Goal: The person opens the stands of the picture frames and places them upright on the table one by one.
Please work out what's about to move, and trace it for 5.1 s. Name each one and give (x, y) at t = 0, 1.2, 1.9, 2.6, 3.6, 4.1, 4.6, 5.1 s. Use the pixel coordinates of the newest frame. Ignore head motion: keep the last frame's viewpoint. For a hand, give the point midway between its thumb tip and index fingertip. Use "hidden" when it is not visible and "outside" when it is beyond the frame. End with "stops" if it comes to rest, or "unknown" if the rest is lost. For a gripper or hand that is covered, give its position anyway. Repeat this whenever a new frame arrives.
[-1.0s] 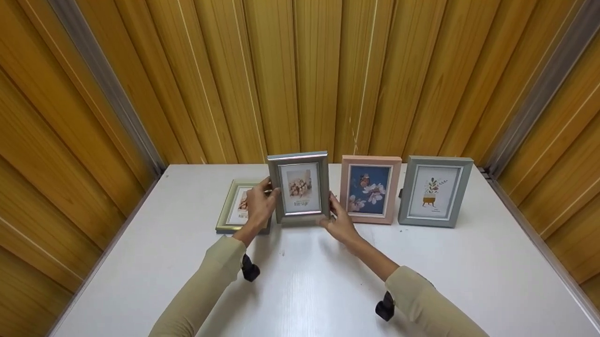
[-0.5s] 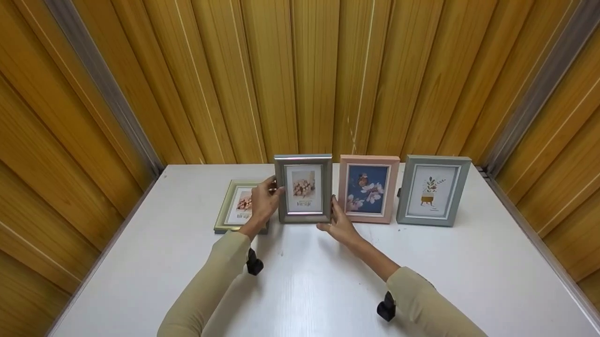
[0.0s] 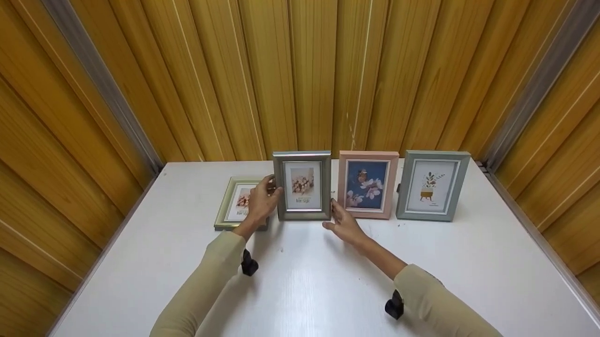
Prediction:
light green and gold picture frame: (244, 202) (246, 203) (245, 205) (237, 211) (275, 215) (304, 210) (320, 198) (332, 187)
left hand: (283, 185) (231, 204) (222, 214) (222, 230) (259, 236) (289, 226) (319, 212) (334, 213)
right hand: (333, 214) (268, 230) (273, 226) (280, 225) (314, 234) (334, 223) (337, 219) (327, 217)

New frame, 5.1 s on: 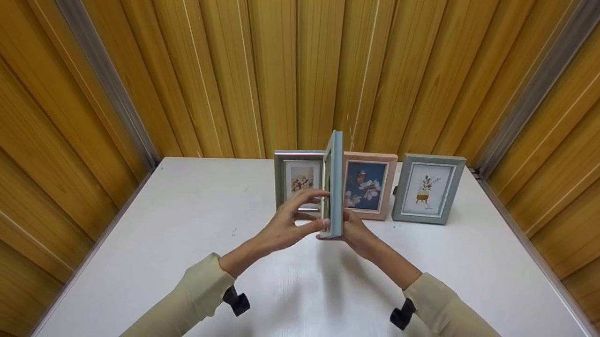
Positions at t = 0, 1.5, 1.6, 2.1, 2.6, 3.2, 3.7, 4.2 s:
light green and gold picture frame: (334, 185) (335, 187) (334, 188) (318, 201) (309, 202) (298, 205) (281, 207) (259, 210)
left hand: (335, 211) (315, 204) (314, 204) (307, 197) (291, 194) (275, 203) (259, 203) (234, 205)
right hand: (326, 216) (331, 218) (331, 217) (336, 214) (338, 215) (329, 222) (317, 228) (296, 231)

